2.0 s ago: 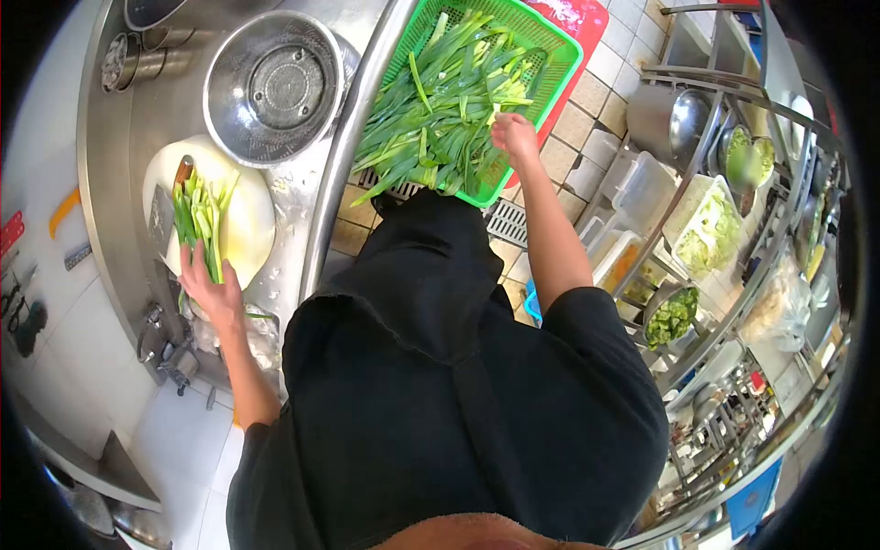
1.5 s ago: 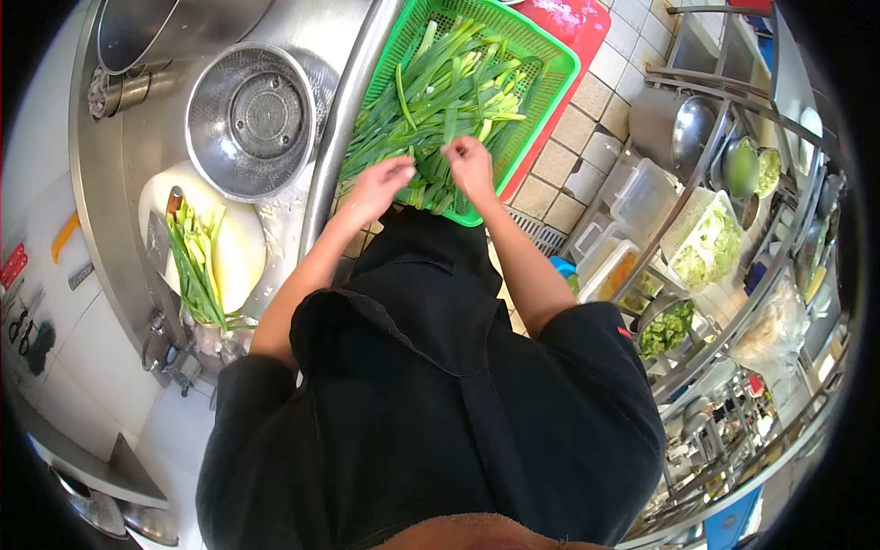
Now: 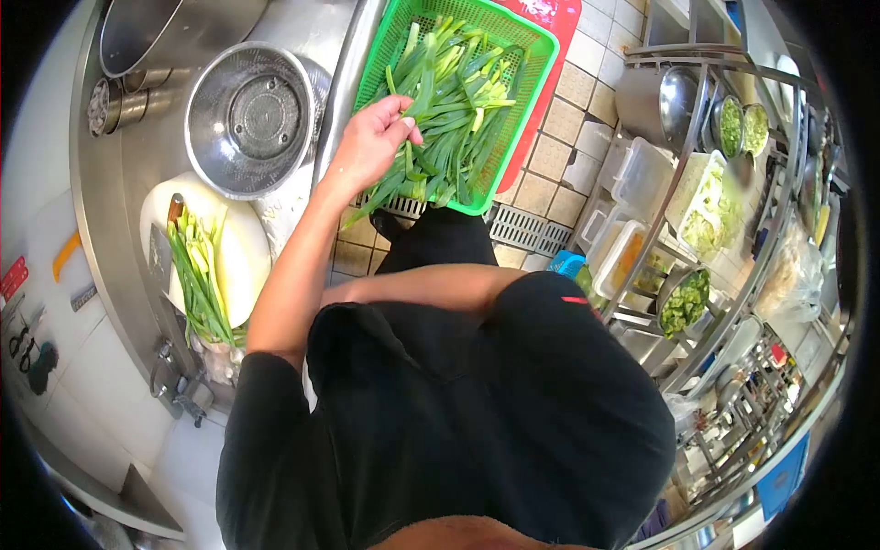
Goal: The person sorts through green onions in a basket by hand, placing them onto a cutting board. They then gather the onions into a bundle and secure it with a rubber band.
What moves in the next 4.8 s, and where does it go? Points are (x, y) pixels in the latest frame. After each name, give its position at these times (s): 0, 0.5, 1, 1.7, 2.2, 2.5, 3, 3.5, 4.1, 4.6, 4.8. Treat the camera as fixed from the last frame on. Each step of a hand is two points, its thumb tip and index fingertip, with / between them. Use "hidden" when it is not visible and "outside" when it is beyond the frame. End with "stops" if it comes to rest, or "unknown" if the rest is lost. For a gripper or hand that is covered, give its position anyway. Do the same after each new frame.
bunch of green onions: (443, 85) (443, 85) (443, 85) (435, 84) (438, 84) (441, 90) (439, 87) (433, 99) (428, 93) stops
left hand: (408, 121)/(414, 111) (466, 153)/(468, 141) (461, 81)/(448, 67) (435, 92)/(432, 84) (470, 105)/(462, 94) (436, 90)/(428, 87) (426, 108)/(421, 101) (463, 115)/(451, 110) (448, 124)/(455, 110) (433, 130)/(435, 136) (412, 132)/(416, 135)
right hand: (319, 309)/(315, 305) (485, 94)/(477, 93) (496, 73)/(489, 66) (494, 73)/(490, 76) (473, 120)/(475, 124) (558, 71)/(545, 77) (477, 85)/(472, 86) (511, 92)/(494, 94) (499, 102)/(492, 98) (512, 95)/(506, 94) (504, 88)/(502, 83)

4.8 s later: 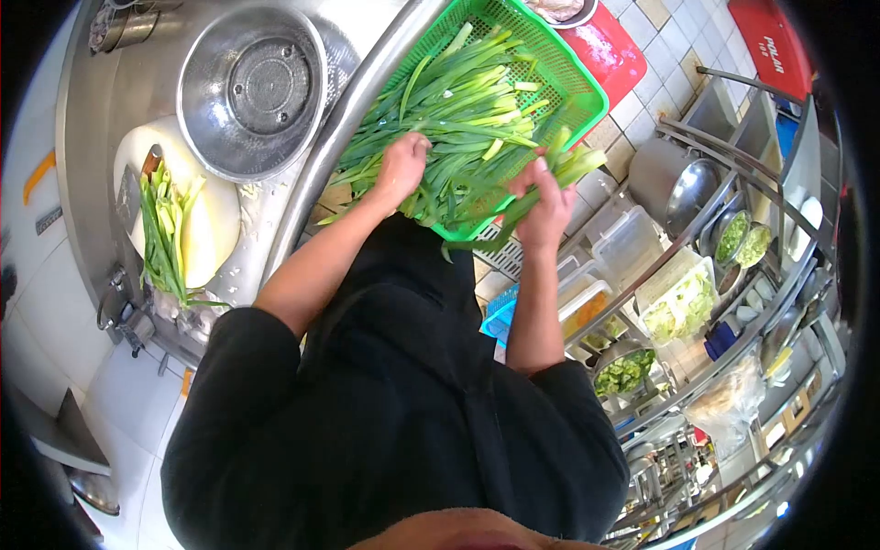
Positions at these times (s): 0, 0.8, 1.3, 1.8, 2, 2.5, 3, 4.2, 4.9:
bunch of green onions: (454, 113) (453, 118) (459, 120) (462, 111) (461, 113) (460, 110) (474, 140) (567, 263) (139, 422)
left hand: (422, 147)/(426, 150) (273, 350)/(274, 351) (397, 195)/(397, 176) (454, 76)/(446, 60) (462, 74)/(449, 42) (471, 104)/(455, 78) (480, 165)/(475, 122) (463, 232)/(459, 156) (180, 435)/(77, 374)
right hand: (539, 159)/(539, 149) (425, 83)/(430, 87) (512, 129)/(512, 138) (507, 133)/(514, 133) (508, 132)/(513, 132) (487, 106)/(488, 112) (501, 138)/(498, 132) (614, 238)/(630, 185) (128, 461)/(74, 383)

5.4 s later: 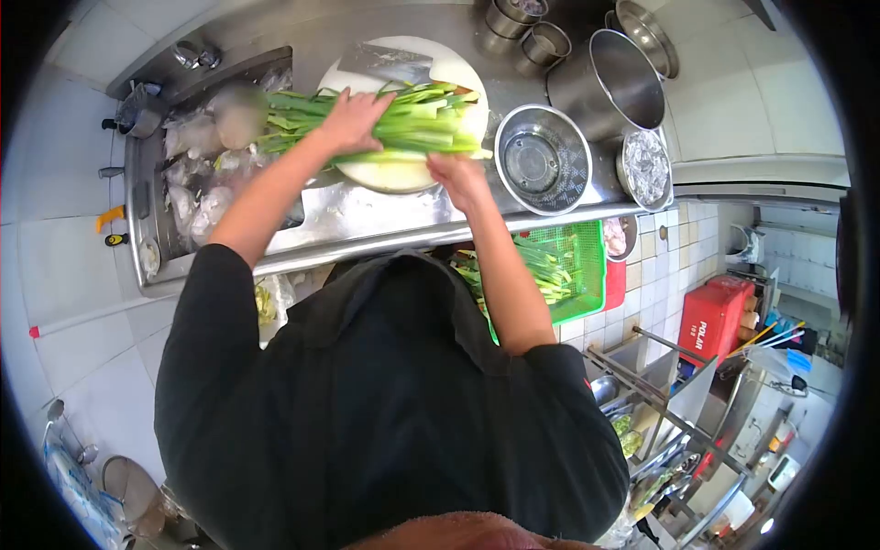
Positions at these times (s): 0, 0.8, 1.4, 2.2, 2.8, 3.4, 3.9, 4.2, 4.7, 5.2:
bunch of green onions: (378, 124) (372, 143) (367, 142) (358, 136) (362, 137) (349, 139) (361, 130) stops
small green onion scrap: hidden hidden hidden hidden (450, 95) (502, 115) (315, 196) (206, 310) hidden hidden
left hand: (377, 144)/(391, 90) (397, 170)/(392, 101) (395, 179)/(394, 107) (418, 135)/(418, 127) (430, 127)/(434, 100) (446, 111)/(451, 94) (312, 192)/(313, 171) (239, 294)/(220, 281) (234, 257)/(227, 259) (193, 308)/(187, 315)
right hand: (431, 156)/(433, 147) (462, 141)/(474, 130) (487, 130)/(487, 136) (433, 128)/(432, 126) (452, 100)/(453, 97) (505, 101)/(496, 100) (339, 181)/(331, 185) (335, 210)/(332, 208) (365, 224)/(371, 220) (509, 278)/(502, 276)

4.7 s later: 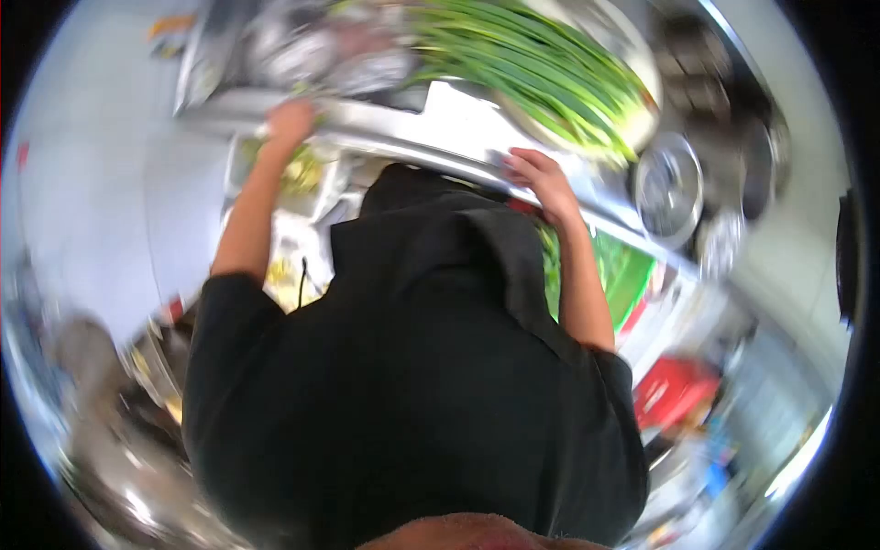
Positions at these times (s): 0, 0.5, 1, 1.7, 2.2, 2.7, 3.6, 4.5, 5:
bunch of green onions: (553, 268) (553, 268) (553, 268) (562, 266) (555, 271) (555, 274) (548, 280) (556, 311) (550, 326)
left hand: (315, 115)/(303, 113) (239, 157)/(225, 161) (617, 255)/(602, 240) (574, 279)/(587, 250) (564, 300)/(570, 283) (585, 281)/(586, 253) (575, 302)/(585, 281) (587, 332)/(586, 312) (591, 256)/(594, 248)
right hand: (514, 159)/(510, 155) (585, 273)/(576, 266) (576, 302)/(568, 297) (590, 285)/(572, 285) (578, 284)/(570, 283) (582, 286)/(578, 298) (585, 300)/(574, 284) (585, 323)/(582, 313) (577, 342)/(580, 326)

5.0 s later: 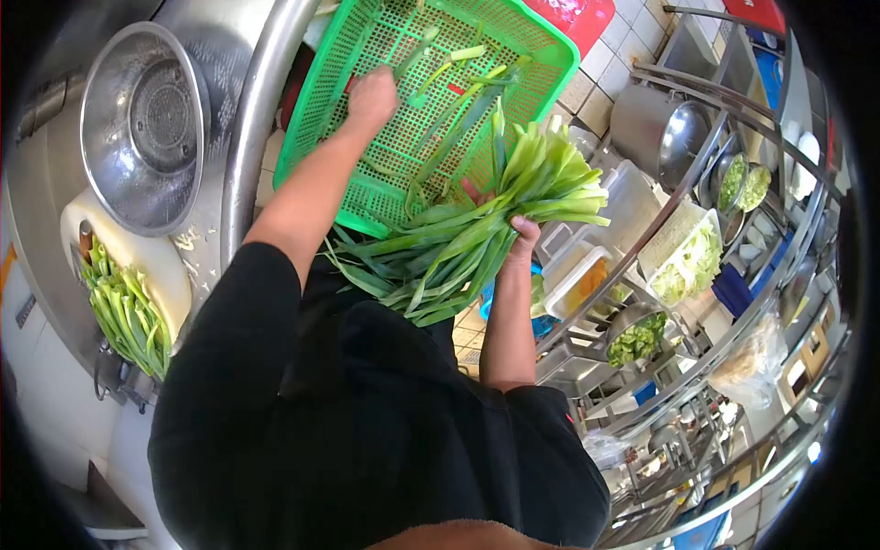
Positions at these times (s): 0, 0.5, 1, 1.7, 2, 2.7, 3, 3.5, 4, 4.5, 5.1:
bunch of green onions: (484, 223) (497, 228) (466, 258) (117, 486) (127, 373) (129, 338) (130, 351) (136, 360) (130, 344) stops
left hand: (396, 89)/(385, 78) (455, 115)/(453, 102) (385, 174)/(384, 167) unknown
right hand: (514, 221)/(502, 175) (519, 237)/(514, 189) (512, 251)/(487, 188) (109, 514)/(86, 480) (120, 373)/(146, 359) (128, 328)/(136, 317) (116, 320)/(120, 306) (94, 346)/(85, 339) (75, 317)/(76, 314) (68, 313)/(64, 306) (37, 369)/(36, 364)

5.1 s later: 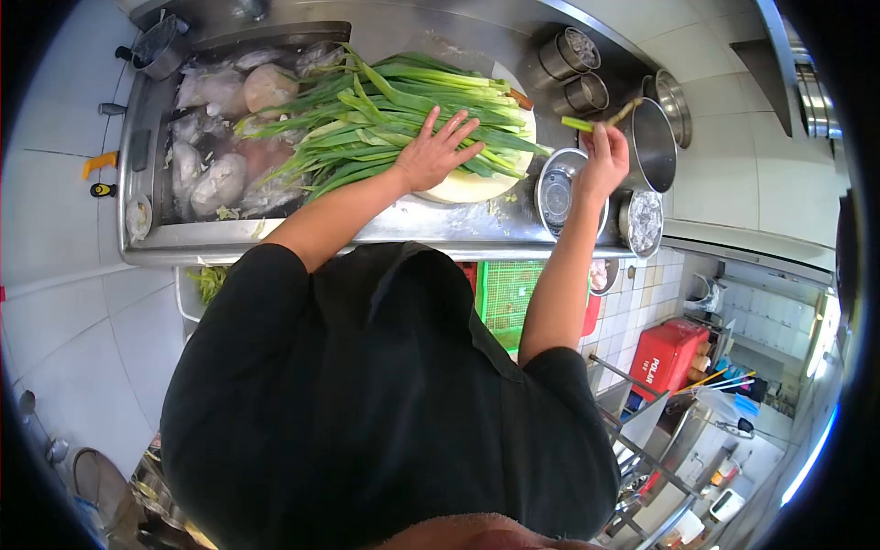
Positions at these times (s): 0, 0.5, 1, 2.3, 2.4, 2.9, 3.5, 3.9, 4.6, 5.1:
bunch of green onions: (399, 121) (401, 131) (401, 131) (406, 132) (407, 135) (412, 139) (412, 139) (422, 126) (437, 106) (407, 119)
loose green onion leaves: (588, 125) (518, 184) (535, 183) (414, 208) (442, 209) (451, 222) (458, 207) (606, 239) (524, 203) (573, 223)
left hand: (451, 159)/(480, 146) (432, 210)/(449, 193) (420, 197)/(440, 187) (450, 146)/(478, 101) (449, 148)/(472, 105) (417, 238)/(419, 226) (398, 214)/(404, 203) (418, 185)/(430, 176) (430, 149)/(443, 144) (427, 180)/(438, 171)
right hand: (593, 126)/(593, 127) (530, 181)/(534, 184) (537, 181)/(538, 184) (431, 224)/(434, 217) (451, 218)/(453, 216) (439, 231)/(440, 228) (466, 228)/(470, 217) (590, 245)/(587, 241) (496, 205)/(491, 211) (559, 214)/(559, 217)

